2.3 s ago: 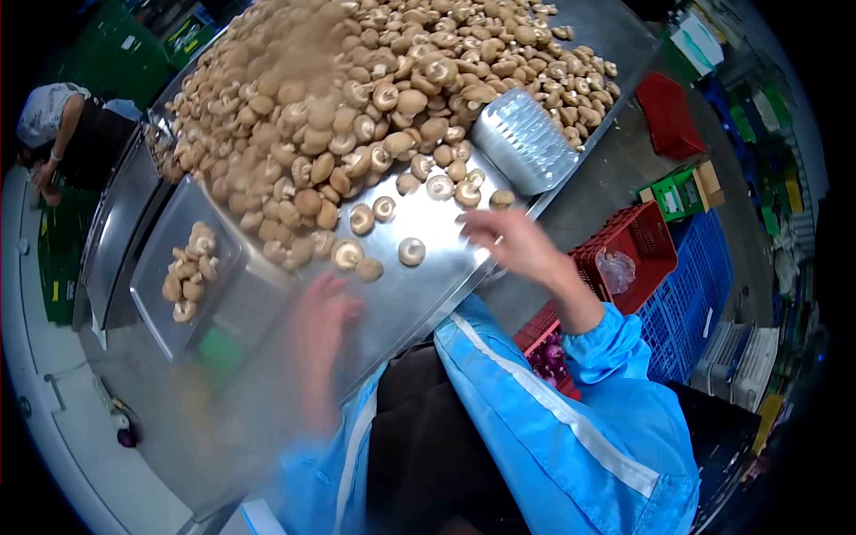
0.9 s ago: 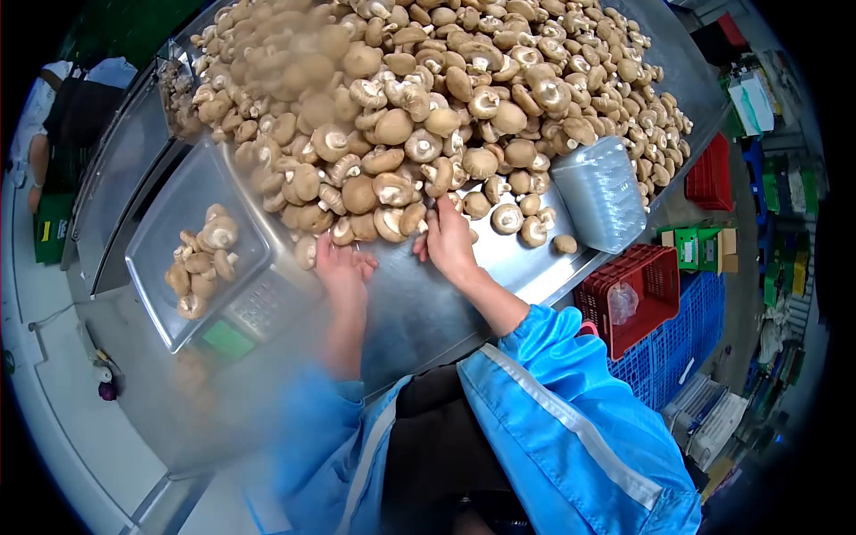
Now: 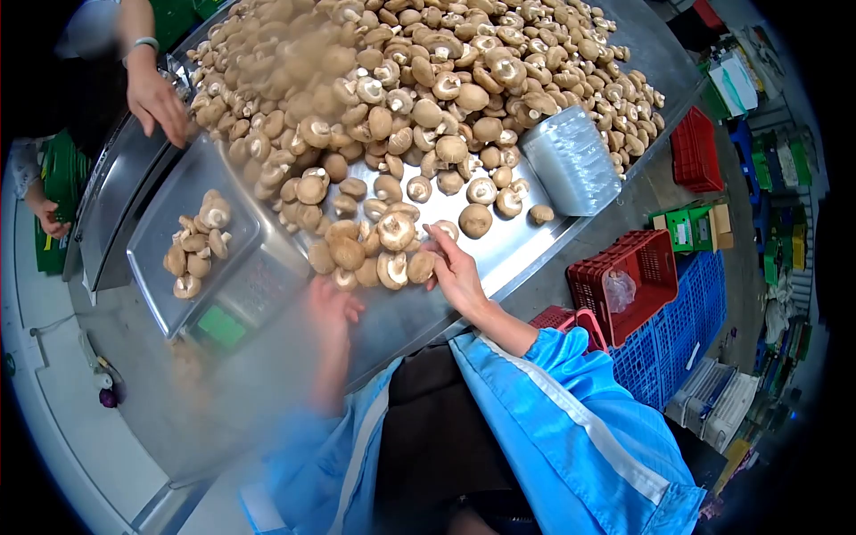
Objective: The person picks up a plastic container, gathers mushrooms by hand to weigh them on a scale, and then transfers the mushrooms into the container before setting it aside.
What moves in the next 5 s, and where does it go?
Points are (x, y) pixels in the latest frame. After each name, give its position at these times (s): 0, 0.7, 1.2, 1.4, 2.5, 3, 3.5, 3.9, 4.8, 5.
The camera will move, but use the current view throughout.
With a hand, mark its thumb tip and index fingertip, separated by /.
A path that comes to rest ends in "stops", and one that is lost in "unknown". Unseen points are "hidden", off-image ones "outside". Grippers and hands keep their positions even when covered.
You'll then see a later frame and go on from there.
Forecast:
clear plastic tray: (376, 254) (372, 288) (380, 292) (381, 292) (363, 297) (189, 263) (187, 249) stops
brown mushroom: hidden hidden hidden hidden (317, 297) (164, 274) (167, 268) (152, 278) (268, 345) (300, 336)
left hand: (343, 293)/(334, 272) (315, 309)/(292, 284) (387, 307)/(365, 276) (386, 307)/(364, 276) (333, 327)/(312, 302) (174, 295)/(165, 280) (167, 296)/(159, 286) (157, 288)/(138, 265) (280, 357)/(253, 339) (315, 347)/(289, 325)
right hand: (435, 255)/(427, 227) (433, 291)/(430, 264) (398, 323)/(390, 268) (400, 321)/(390, 268) (407, 297)/(412, 263) (214, 248)/(214, 218) (209, 229)/(216, 208) (199, 255)/(187, 235) (271, 355)/(269, 338) (298, 344)/(301, 333)

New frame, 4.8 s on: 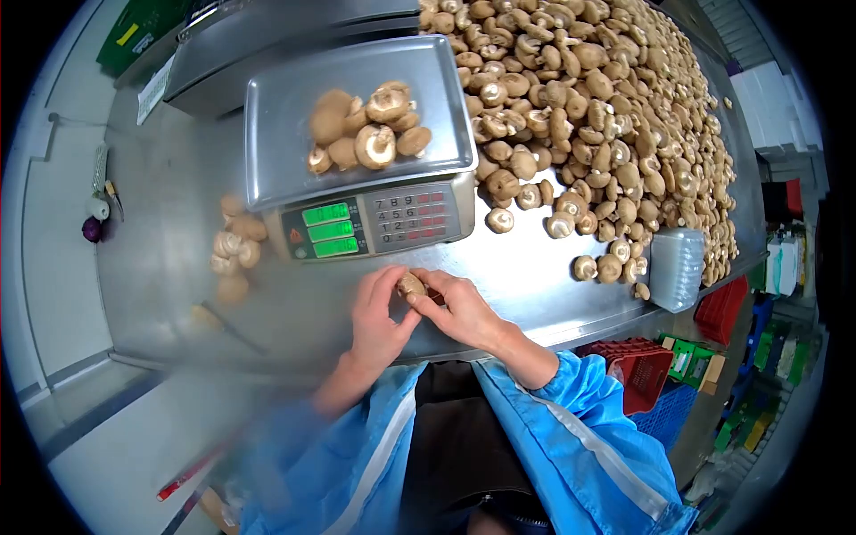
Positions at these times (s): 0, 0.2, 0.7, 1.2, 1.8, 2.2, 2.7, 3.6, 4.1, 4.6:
clear plastic tray: hidden hidden hidden hidden hidden hidden hidden (602, 331) (573, 302) (594, 210)
stack of clear plastic trays: (677, 267) (677, 267) (677, 267) (677, 267) (688, 262) (672, 246) (674, 254) (675, 267) stops
brown mushroom: (411, 285) (462, 294) hidden hidden hidden hidden hidden hidden hidden hidden
left hand: (415, 304)/(403, 270) (463, 311)/(458, 278) (546, 276)/(562, 250) (592, 286)/(612, 251) (646, 278)/(650, 242) (637, 273)/(645, 239) (636, 280)/(647, 241) (582, 297)/(578, 274) (544, 310)/(541, 305) (571, 205)/(569, 196)
right hand: (414, 298)/(410, 277) (465, 302)/(460, 291) (638, 311)/(653, 299) (623, 272)/(620, 259) (690, 294)/(709, 295) (664, 276)/(693, 272) (661, 277)/(689, 271) (641, 336)/(637, 320) (599, 326)/(591, 309) (621, 236)/(619, 233)

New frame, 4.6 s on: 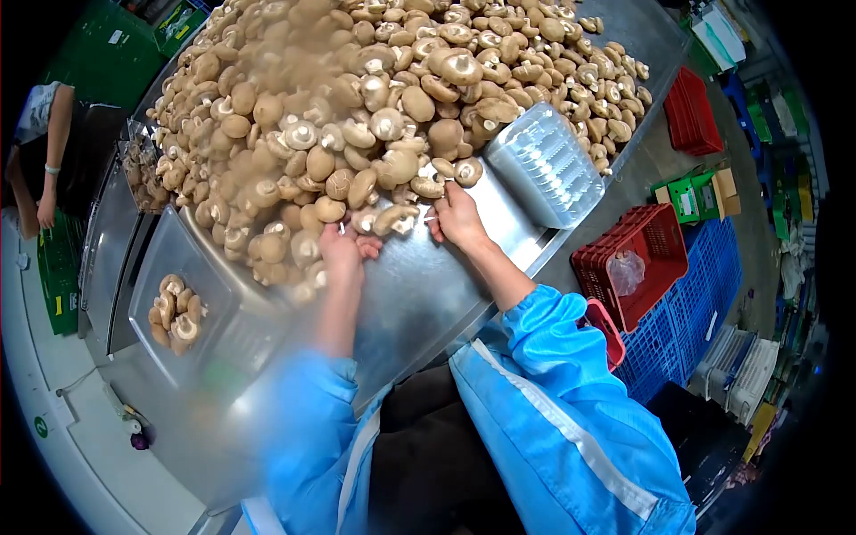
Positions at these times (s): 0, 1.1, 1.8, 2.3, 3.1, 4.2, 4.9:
clear plastic tray: (385, 203) (323, 290) (186, 304) (168, 322) (176, 302) stops
left hand: (352, 225)/(352, 214) (297, 329)/(291, 308) (182, 339)/(180, 328) (159, 370)/(129, 360) (186, 334)/(147, 295) (194, 333)/(151, 302) (329, 390)/(305, 366)
right hand: (437, 200)/(433, 198) (379, 277)/(378, 251) (211, 290)/(202, 268) (224, 317)/(207, 306) (353, 292)/(342, 279) (254, 313)/(242, 298) (550, 206)/(582, 151)

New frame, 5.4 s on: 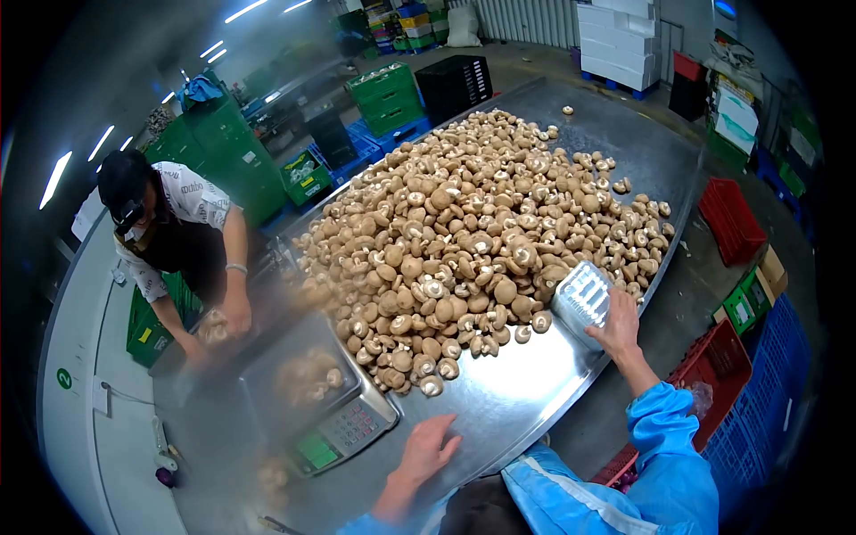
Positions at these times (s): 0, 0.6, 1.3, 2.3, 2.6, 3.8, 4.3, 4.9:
clear plastic tray: hidden hidden (462, 430) (425, 356) (422, 349) (462, 422) stops
left hand: (459, 439)/(453, 416) (455, 450)/(450, 430) (436, 422)/(431, 408) (405, 378)/(407, 377) (409, 375)/(413, 372) (435, 447)/(429, 436) (441, 451)/(436, 451) (423, 424)/(416, 406)
right hand: (592, 329)/(612, 289) (592, 329)/(611, 292) (487, 445)/(460, 435) (457, 349)/(453, 349) (456, 340)/(451, 337) (503, 428)/(496, 408) (504, 428)/(503, 402) (496, 435)/(493, 410)

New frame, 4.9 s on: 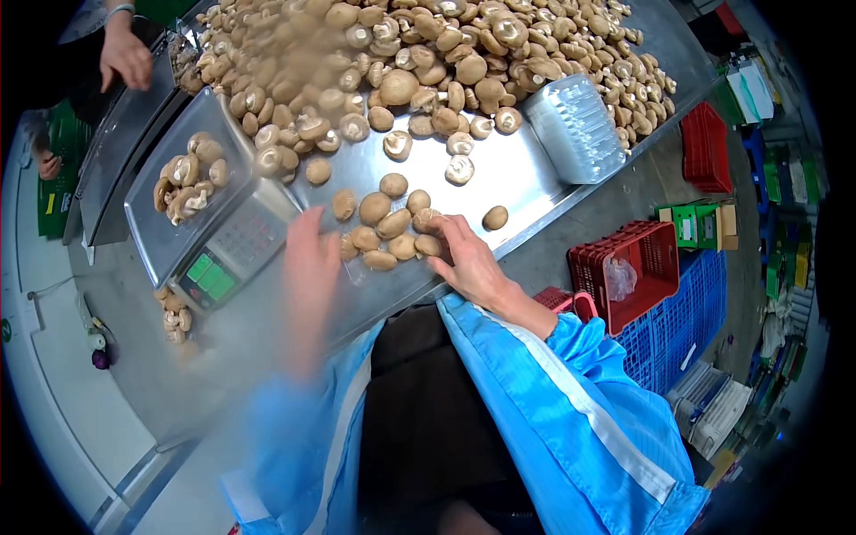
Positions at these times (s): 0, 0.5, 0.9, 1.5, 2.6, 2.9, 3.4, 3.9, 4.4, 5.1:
clear plastic tray: (387, 238) (400, 231) (372, 233) (383, 235) (394, 238) (395, 247) (292, 226) (204, 189) (199, 183) (185, 185)
left hand: (334, 236)/(325, 209) (356, 236)/(356, 211) (400, 268)/(384, 231) (402, 277)/(355, 232) (355, 280)/(352, 265) (349, 274)/(352, 272) (244, 261)/(246, 257) (165, 229)/(168, 229) (162, 230)/(151, 220) (146, 216)/(135, 205)
right hand: (433, 261)/(434, 224) (456, 248)/(451, 229) (369, 213)/(363, 183) (375, 239)/(364, 217) (427, 228)/(443, 200) (429, 235)/(439, 206) (311, 205)/(329, 167) (200, 164)/(216, 134) (202, 155)/(215, 134) (278, 225)/(270, 210)

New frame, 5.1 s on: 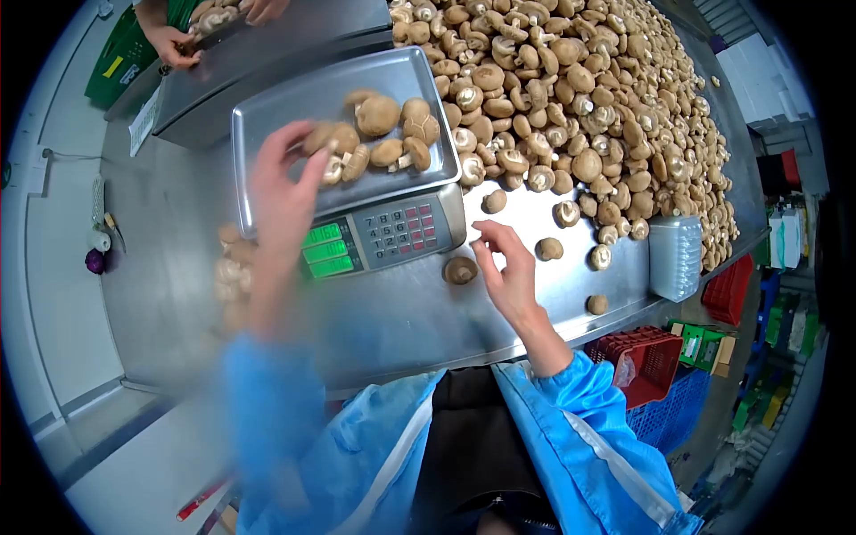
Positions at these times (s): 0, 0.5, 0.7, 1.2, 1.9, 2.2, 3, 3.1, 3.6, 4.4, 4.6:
brown mushroom with pale stem: (460, 270) (460, 270) (460, 270) (460, 270) (460, 270) (460, 270) (557, 246) (565, 241) hidden hidden hidden
left hand: (323, 150)/(310, 125) (368, 107)/(366, 83) (359, 89)/(356, 79) (341, 94)/(338, 82) (428, 247)/(428, 207) (460, 312)/(435, 273) (563, 284)/(549, 242) (568, 282)/(554, 242) (581, 299)/(584, 265) (553, 315)/(560, 294) (542, 322)/(546, 299)
right hand: (479, 247)/(478, 228) (530, 333)/(526, 325) (524, 330)/(522, 321) (525, 329)/(522, 321) (525, 329)/(525, 322) (526, 332)/(524, 325) (596, 273)/(611, 248) (614, 270)/(631, 238) (676, 280)/(709, 266) (673, 280)/(707, 267) (684, 293)/(702, 280)

